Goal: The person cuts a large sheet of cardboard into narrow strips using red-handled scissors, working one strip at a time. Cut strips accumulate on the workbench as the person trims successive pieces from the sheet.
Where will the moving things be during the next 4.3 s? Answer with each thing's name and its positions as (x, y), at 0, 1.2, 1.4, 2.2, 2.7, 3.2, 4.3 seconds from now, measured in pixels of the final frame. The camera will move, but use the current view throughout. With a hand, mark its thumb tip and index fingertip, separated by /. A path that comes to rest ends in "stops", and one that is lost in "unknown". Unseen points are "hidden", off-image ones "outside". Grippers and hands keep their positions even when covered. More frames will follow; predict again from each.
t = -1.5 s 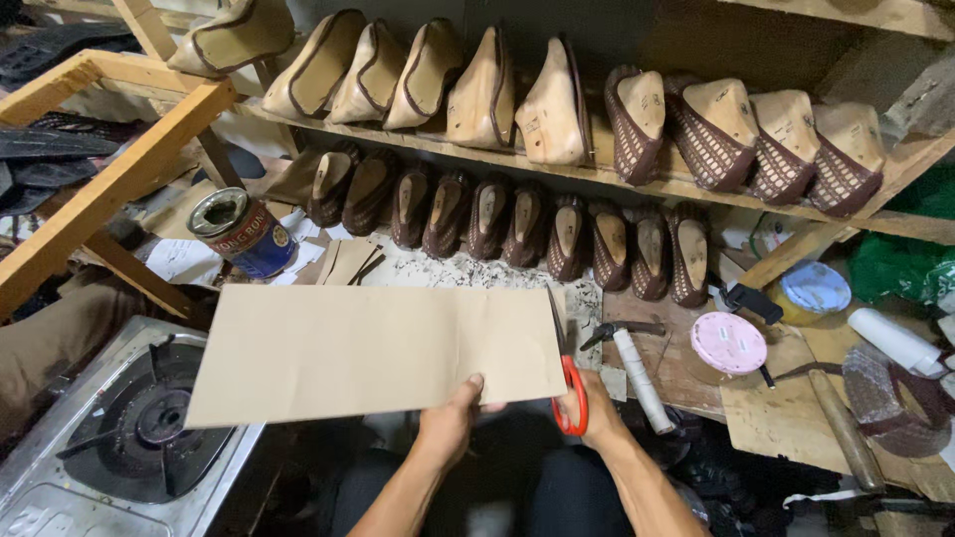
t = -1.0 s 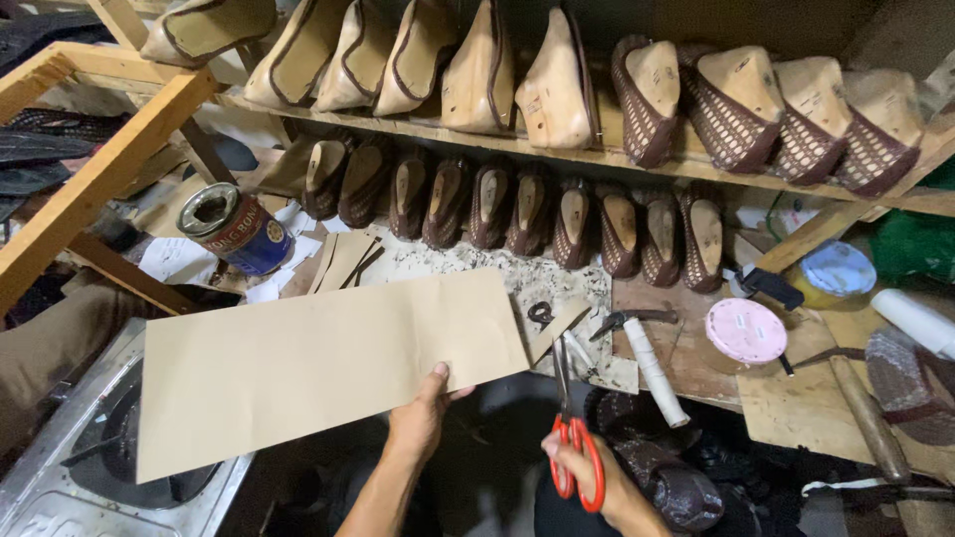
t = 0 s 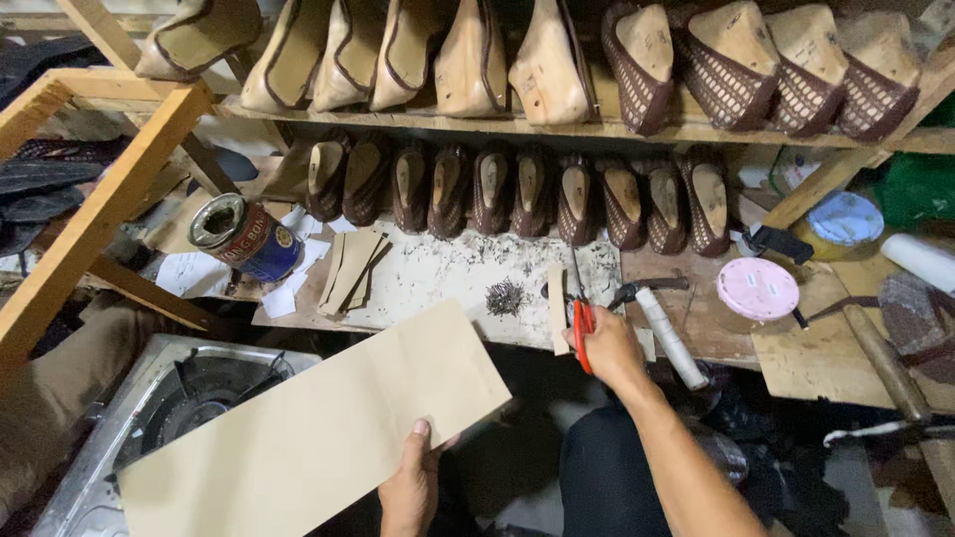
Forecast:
large beige cardboard sheet: (313, 433) (371, 379) (371, 383) (370, 393) (429, 384) (403, 349) (391, 358)
red-handled scissors: (580, 310) (576, 424) (576, 426) (573, 410) (599, 395) (575, 337) (570, 412)
narrow cardboard strip: (558, 309) (583, 283) stops
left hand: (420, 423)/(408, 400) (485, 376)/(480, 354) (484, 378)/(479, 356) (486, 393)/(485, 376) (513, 404)/(508, 379) (500, 357)/(497, 337) (504, 359)/(505, 346)
right hand: (568, 326)/(584, 321) (564, 451)/(571, 451) (563, 452)/(578, 460) (557, 436)/(571, 451) (577, 400)/(577, 417) (556, 352)/(558, 356) (558, 440)/(563, 445)

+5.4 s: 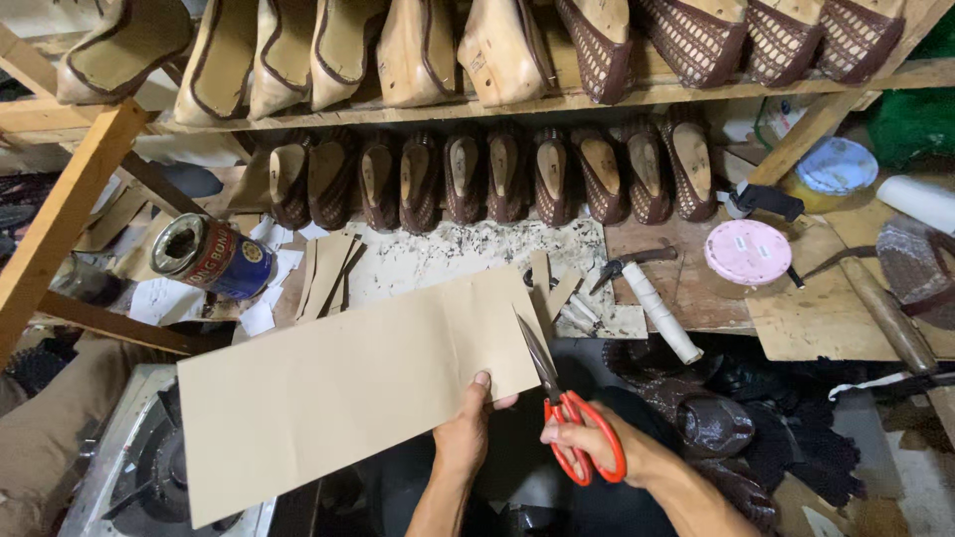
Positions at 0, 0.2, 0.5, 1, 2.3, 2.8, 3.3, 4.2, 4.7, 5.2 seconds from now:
large beige cardboard sheet: (358, 391) (364, 383) (346, 395) (379, 383) (331, 410) (351, 407) (356, 406) (368, 398) (385, 376) (352, 373)
red-handled scissors: (557, 398) (560, 385) (561, 391) (558, 351) (554, 425) (561, 425) (560, 408) (568, 399) (561, 345) (568, 394)
left hand: (485, 375)/(485, 360) (486, 377)/(482, 357) (479, 379)/(476, 360) (504, 380)/(505, 359) (447, 396)/(451, 390) (463, 397)/(463, 389) (469, 401)/(470, 383) (469, 403)/(470, 388) (483, 389)/(478, 368) (452, 368)/(452, 348)
right hand: (547, 428)/(569, 449) (553, 418)/(558, 427) (555, 422)/(564, 441) (540, 370)/(544, 387) (544, 455)/(549, 451) (549, 456)/(553, 450) (546, 437)/(555, 444) (563, 430)/(578, 450) (541, 367)/(549, 382) (555, 419)/(560, 428)

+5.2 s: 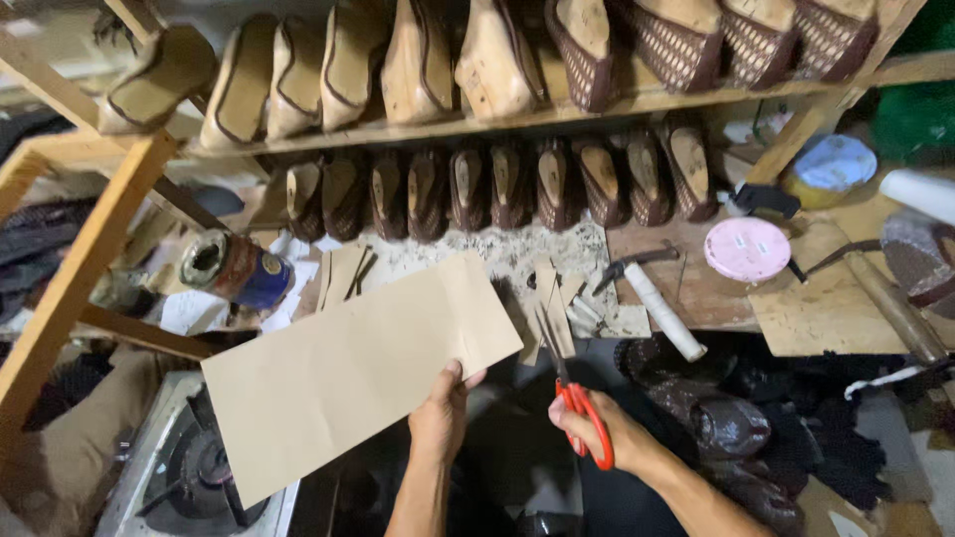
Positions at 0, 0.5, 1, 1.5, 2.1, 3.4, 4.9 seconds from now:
large beige cardboard sheet: (361, 370) (375, 385) (377, 389) (389, 396) (405, 389) (426, 389) (388, 388)
red-handled scissors: (566, 388) (554, 411) (553, 419) (551, 402) (561, 385) (582, 366) (553, 430)
left hand: (454, 365)/(455, 347) (480, 374)/(478, 366) (475, 382)/(475, 376) (485, 392)/(491, 391) (493, 402)/(491, 383) (468, 415)/(466, 396) (452, 407)/(452, 404)
right hand: (553, 411)/(560, 421) (543, 441)/(548, 438) (541, 443)/(558, 454) (536, 424)/(549, 433) (550, 416)/(565, 432) (566, 394)/(577, 409) (544, 458)/(560, 465)

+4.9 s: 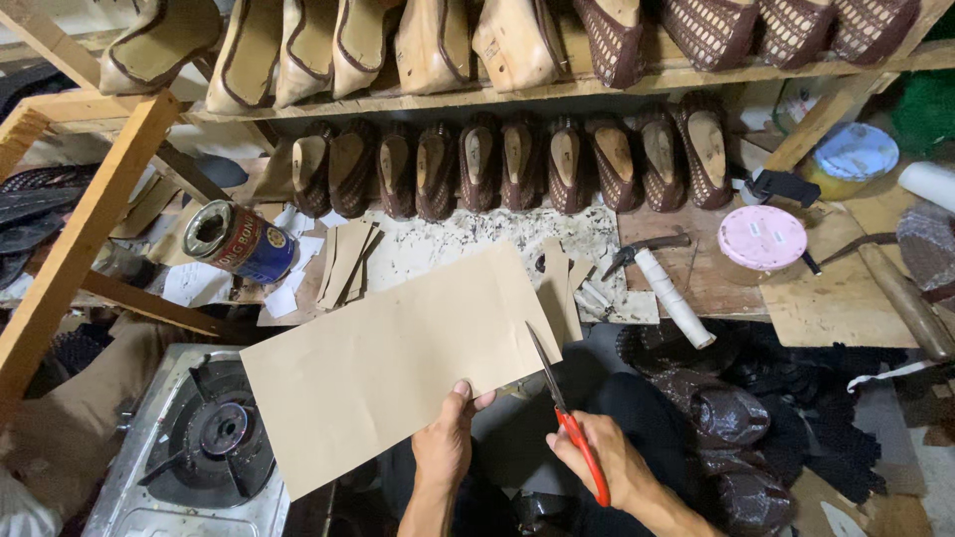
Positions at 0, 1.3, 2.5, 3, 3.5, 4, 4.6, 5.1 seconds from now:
large beige cardboard sheet: (397, 364) (413, 376) (426, 344) (434, 355) (402, 355) (409, 353) (418, 360) (428, 367)
red-handled scissors: (563, 412) (573, 387) (575, 334) (593, 339) (564, 414) (569, 406) (575, 410) (572, 388)
left hand: (461, 385)/(461, 382) (473, 400)/(478, 397) (473, 370)/(473, 353) (480, 389)/(487, 380) (459, 368)/(464, 364) (471, 371)/(466, 355) (479, 376)/(478, 369) (492, 387)/(490, 378)
right hand: (553, 439)/(568, 446) (567, 417)/(579, 434) (558, 348)/(558, 361) (567, 368)/(570, 377) (555, 447)/(558, 433) (560, 437)/(567, 434) (565, 436)/(584, 446) (556, 415)/(567, 419)

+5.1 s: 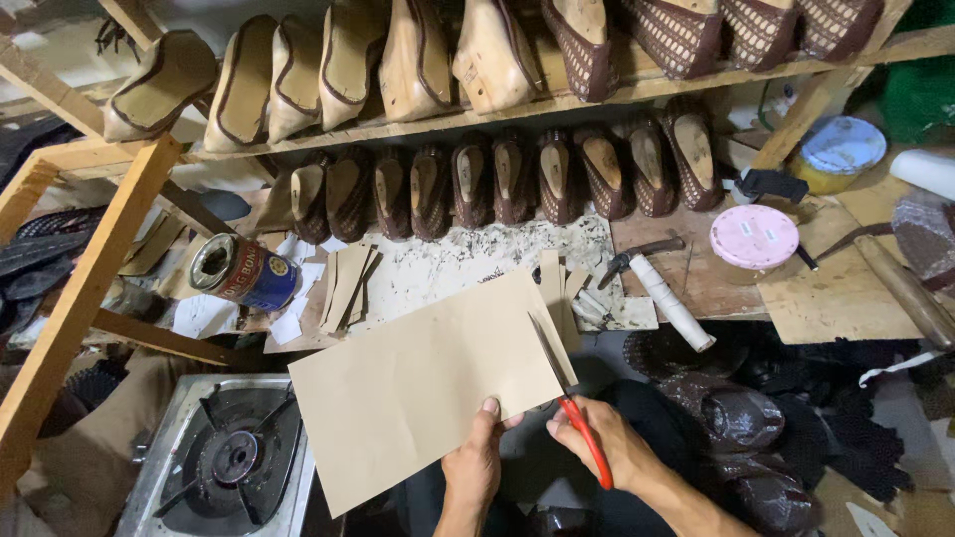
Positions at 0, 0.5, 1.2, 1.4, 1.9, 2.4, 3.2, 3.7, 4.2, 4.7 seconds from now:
large beige cardboard sheet: (425, 385) (424, 383) (442, 364) (436, 353) (481, 385) (427, 366) (428, 371) (426, 372) (440, 383) (437, 385)
red-handled scissors: (569, 398) (571, 398) (565, 344) (559, 331) (603, 355) (567, 417) (566, 417) (568, 419) (564, 399) (564, 405)
left hand: (488, 402)/(487, 392) (484, 400)/(489, 397) (499, 385)/(493, 363) (489, 372)/(479, 349) (490, 425)/(488, 402) (459, 394)/(458, 381) (460, 401)/(459, 384) (457, 400)/(455, 382) (472, 410)/(469, 394) (467, 411)/(473, 408)
right hand: (553, 426)/(565, 429) (569, 428)/(585, 448) (545, 363)/(556, 377) (545, 352)/(556, 362) (581, 382)/(590, 395) (560, 448)/(568, 448) (554, 449)/(561, 442) (558, 447)/(577, 456) (548, 426)/(559, 436) (561, 434)/(573, 451)

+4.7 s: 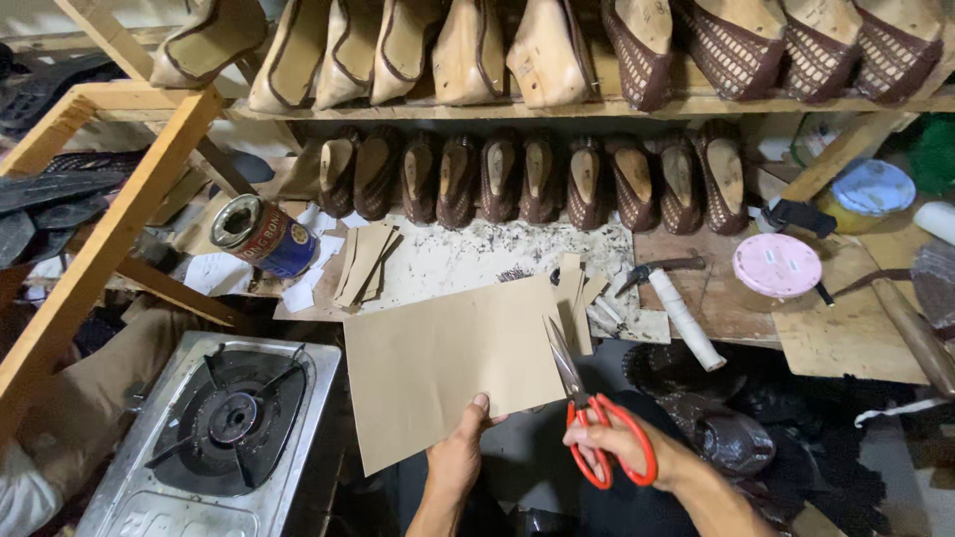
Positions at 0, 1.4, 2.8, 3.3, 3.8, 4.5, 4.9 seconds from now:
large beige cardboard sheet: (454, 370) (437, 349) (462, 361) (459, 359) (496, 370) (523, 369) (732, 342)
red-handled scissors: (582, 404) (570, 420) (575, 399) (580, 408) (602, 382) (636, 370) (878, 424)
left hand: (482, 399)/(486, 397) (474, 372)/(477, 361) (501, 389)/(503, 379) (496, 388)/(497, 380) (527, 403)/(524, 380) (554, 417)/(552, 395) (541, 370)/(531, 354)
right hand: (577, 432)/(586, 450) (561, 451)/(567, 451) (559, 423)/(564, 431) (571, 435)/(577, 455) (577, 396)/(581, 414) (614, 390)/(610, 380) (815, 427)/(804, 391)

